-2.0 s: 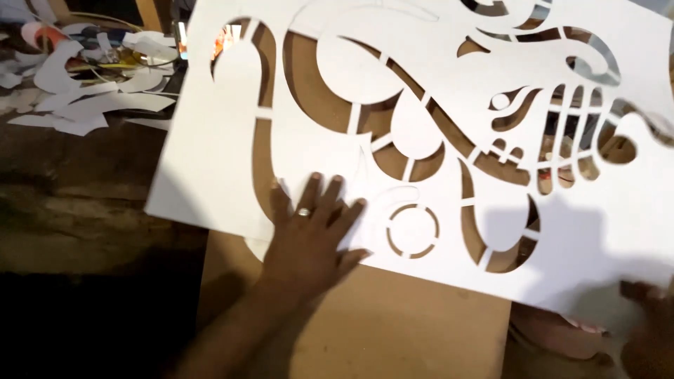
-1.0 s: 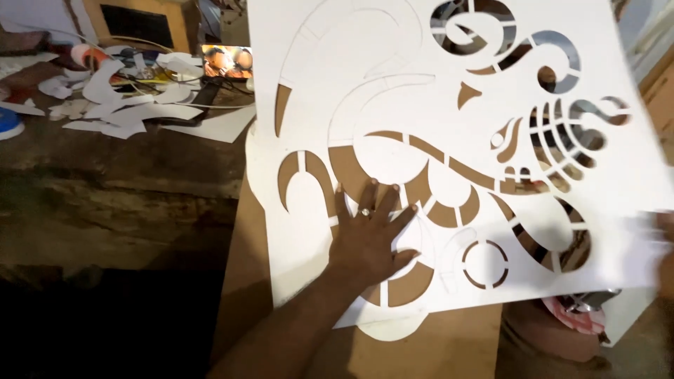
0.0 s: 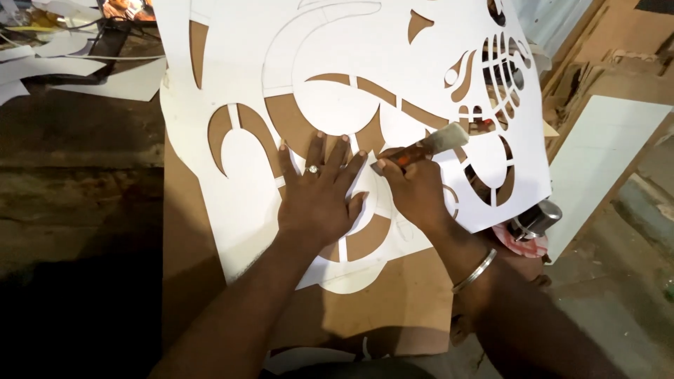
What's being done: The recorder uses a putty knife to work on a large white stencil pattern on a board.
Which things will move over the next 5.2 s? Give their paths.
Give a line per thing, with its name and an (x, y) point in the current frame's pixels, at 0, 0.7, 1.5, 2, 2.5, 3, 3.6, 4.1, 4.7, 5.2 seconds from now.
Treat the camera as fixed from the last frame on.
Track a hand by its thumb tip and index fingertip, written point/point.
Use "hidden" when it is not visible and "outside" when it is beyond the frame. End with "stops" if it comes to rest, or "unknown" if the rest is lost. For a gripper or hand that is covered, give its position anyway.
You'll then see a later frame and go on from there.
putty knife with orange-marked handle: (421, 148) (409, 134) (410, 137) (415, 146) (418, 154) (421, 165) (424, 177) (424, 184) (419, 143) (410, 139)
right hand: (381, 162)/(381, 163) (374, 157)/(378, 159) (375, 162)/(381, 171) (378, 167)/(384, 177) (379, 175)/(382, 182) (381, 183)/(382, 186) (383, 193)/(386, 200) (382, 201)/(383, 208) (379, 163)/(380, 162) (372, 162)/(376, 162)

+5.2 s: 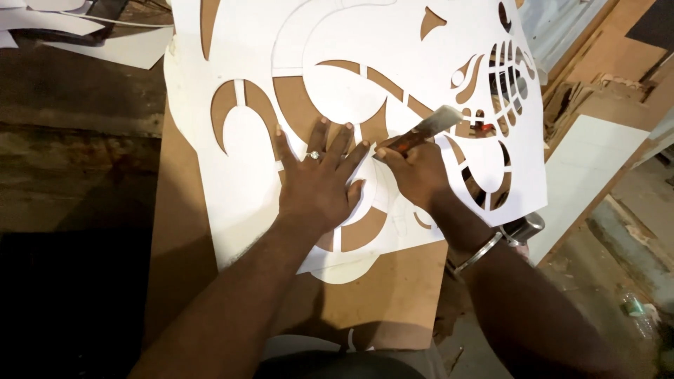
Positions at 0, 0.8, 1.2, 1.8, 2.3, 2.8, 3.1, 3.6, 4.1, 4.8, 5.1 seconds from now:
putty knife with orange-marked handle: (419, 134) (412, 124) (416, 124) (420, 130) (422, 136) (427, 143) (429, 150) (433, 159) (433, 172) (436, 180) (445, 184)
right hand: (380, 152)/(382, 153) (380, 150)/(385, 151) (382, 153)/(389, 155) (384, 159)/(394, 162) (385, 163)/(394, 167) (389, 170)/(395, 174) (391, 174)/(397, 181) (395, 181)/(402, 190) (394, 191)/(407, 205) (396, 198)/(403, 210) (401, 198)/(399, 208)

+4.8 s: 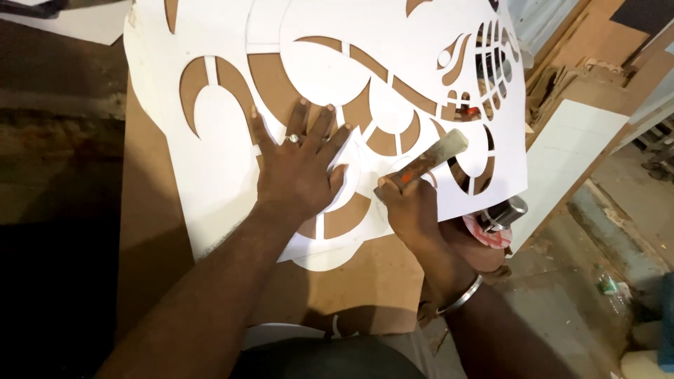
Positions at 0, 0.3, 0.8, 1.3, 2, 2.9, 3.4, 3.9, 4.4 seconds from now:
putty knife with orange-marked handle: (421, 164) (430, 168) (418, 165) (407, 143) (397, 136) (424, 150) (428, 171) (394, 202) (418, 179)
small white paper cutout: hidden (361, 157) (361, 157) (361, 157) (361, 157) (369, 183) (367, 190) (340, 256) (316, 325)
left hand: (341, 168)/(346, 128) (342, 168)/(346, 127) (347, 175)/(347, 123) (350, 176)/(346, 124) (350, 176)/(345, 125) (349, 177)/(346, 123) (348, 178)/(347, 124) (349, 180)/(346, 126) (349, 172)/(345, 126)
right hand: (381, 184)/(388, 195) (386, 183)/(384, 193) (374, 169)/(363, 167) (372, 163)/(372, 171) (365, 158)/(370, 171) (386, 161)/(378, 163) (395, 174)/(388, 173) (374, 214)/(365, 216) (380, 178)/(374, 181)

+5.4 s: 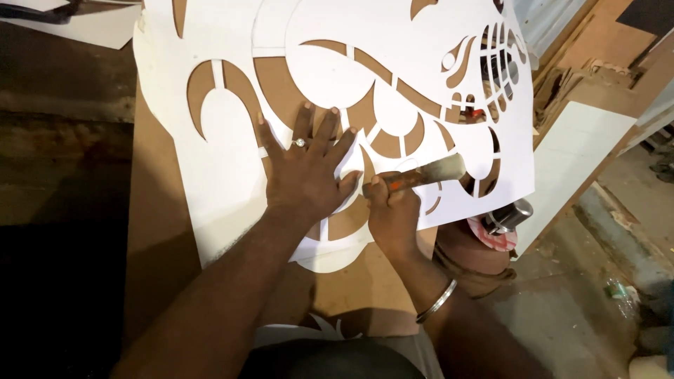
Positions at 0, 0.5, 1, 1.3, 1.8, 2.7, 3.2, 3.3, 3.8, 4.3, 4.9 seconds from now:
putty knife with orange-marked handle: (415, 177) (418, 174) (410, 168) (408, 168) (406, 166) (390, 165) (428, 159) (439, 168) (465, 196) (450, 180) (449, 156)
left hand: (355, 175)/(351, 129) (354, 176)/(349, 131) (356, 175)/(351, 131) (355, 176)/(350, 131) (355, 176)/(350, 130) (356, 176)/(352, 131) (357, 176)/(351, 130) (357, 175)/(353, 131) (353, 176)/(358, 143) (362, 200)/(365, 155) (364, 197)/(367, 155)
right hand: (377, 179)/(368, 187) (381, 178)/(375, 186) (373, 179)/(374, 184) (372, 180)/(371, 186) (372, 180)/(369, 183) (370, 183)/(369, 182) (387, 169)/(383, 173) (397, 172)/(392, 174) (427, 183)/(416, 186) (415, 171)/(404, 171) (412, 162)/(408, 165)

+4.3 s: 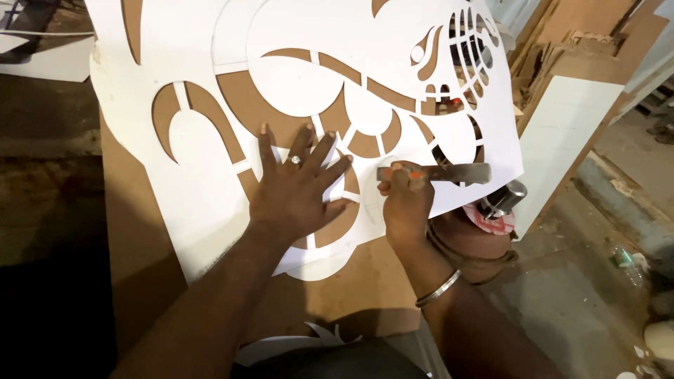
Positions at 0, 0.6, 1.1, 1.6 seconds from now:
putty knife with orange-marked handle: (434, 174) (430, 151) (420, 149) (416, 148)
right hand: (398, 169)/(388, 170) (394, 161)/(391, 164) (384, 162)/(384, 163) (389, 171)/(390, 172)

